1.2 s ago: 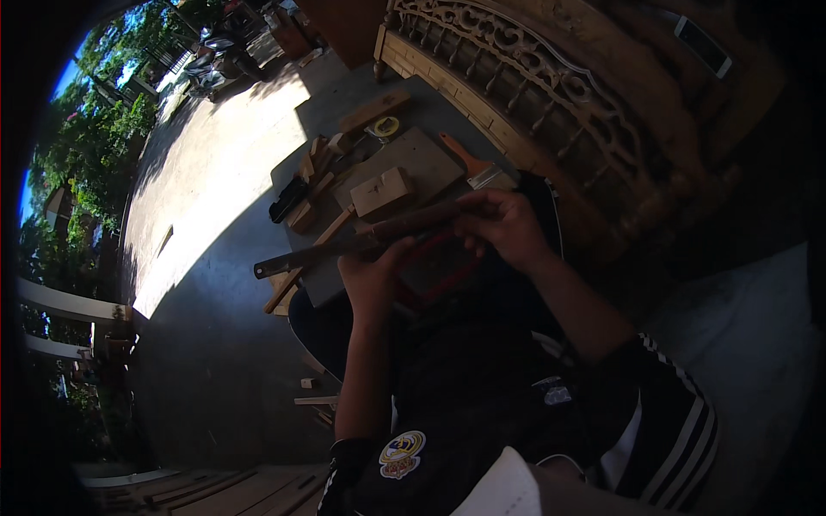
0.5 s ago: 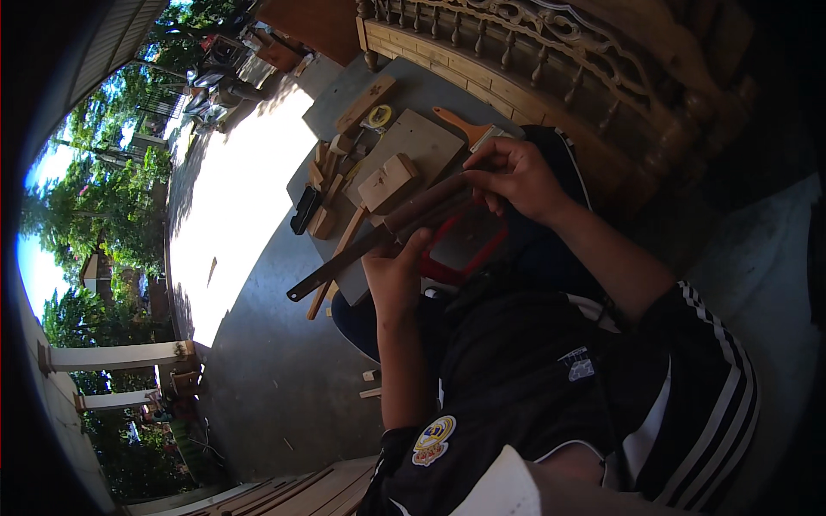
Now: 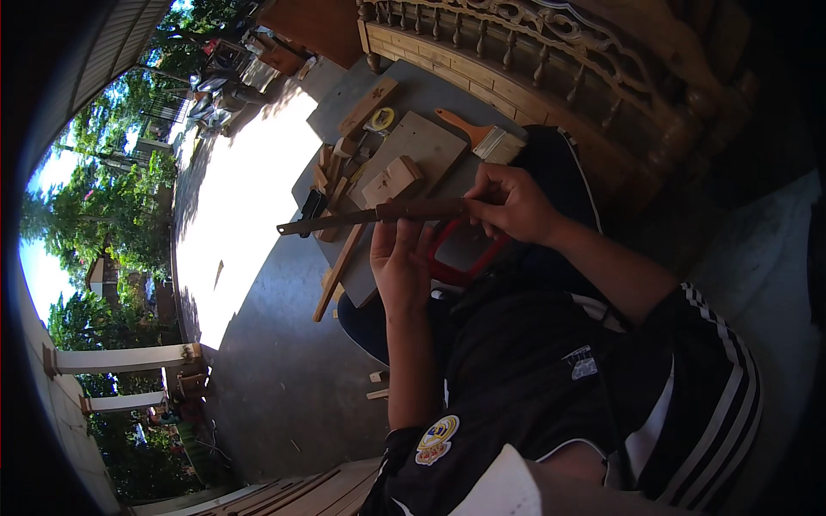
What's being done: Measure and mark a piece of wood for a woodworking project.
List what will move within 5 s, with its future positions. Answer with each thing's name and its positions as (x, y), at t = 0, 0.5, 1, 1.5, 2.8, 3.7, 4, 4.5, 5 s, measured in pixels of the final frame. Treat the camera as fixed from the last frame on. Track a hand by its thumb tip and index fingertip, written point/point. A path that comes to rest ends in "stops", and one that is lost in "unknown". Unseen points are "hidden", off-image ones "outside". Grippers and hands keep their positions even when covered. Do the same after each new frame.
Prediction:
hand saw with brown handle: (370, 214) (372, 206) (376, 200) (376, 199) (371, 193) (374, 166) (409, 182) (396, 179) (404, 199)
left hand: (398, 224)/(392, 205) (405, 220)/(402, 198) (422, 219)/(406, 196) (430, 213)/(414, 191) (447, 228)/(439, 200) (441, 210)/(431, 198) (444, 206)/(443, 197) (452, 214)/(447, 214) (457, 225)/(458, 221)
right hand: (465, 207)/(472, 202) (464, 215)/(473, 207) (466, 220)/(475, 212) (460, 217)/(450, 192) (477, 213)/(453, 208) (473, 194)/(453, 181) (474, 199)/(464, 203) (474, 222)/(475, 221) (461, 232)/(464, 234)

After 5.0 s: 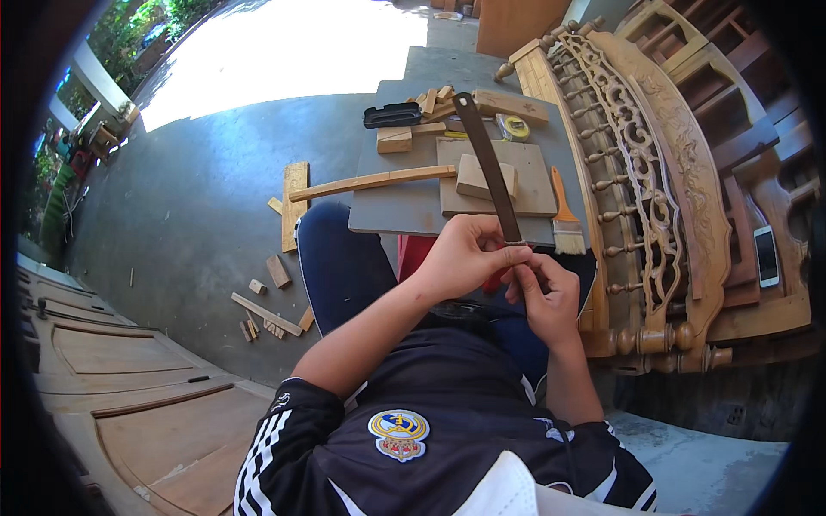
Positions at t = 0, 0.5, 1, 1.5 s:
hand saw with brown handle: (501, 200) (513, 218) (510, 222) (539, 205)
long thin wooden stick: (372, 181) (370, 177) (362, 184) (414, 181)
left hand: (521, 259)/(517, 255) (422, 168)/(414, 155) (415, 180)/(418, 165) (472, 177)/(489, 161)
right hand: (515, 265)/(510, 267) (520, 259)/(521, 265) (519, 263)/(525, 266) (537, 245)/(544, 239)

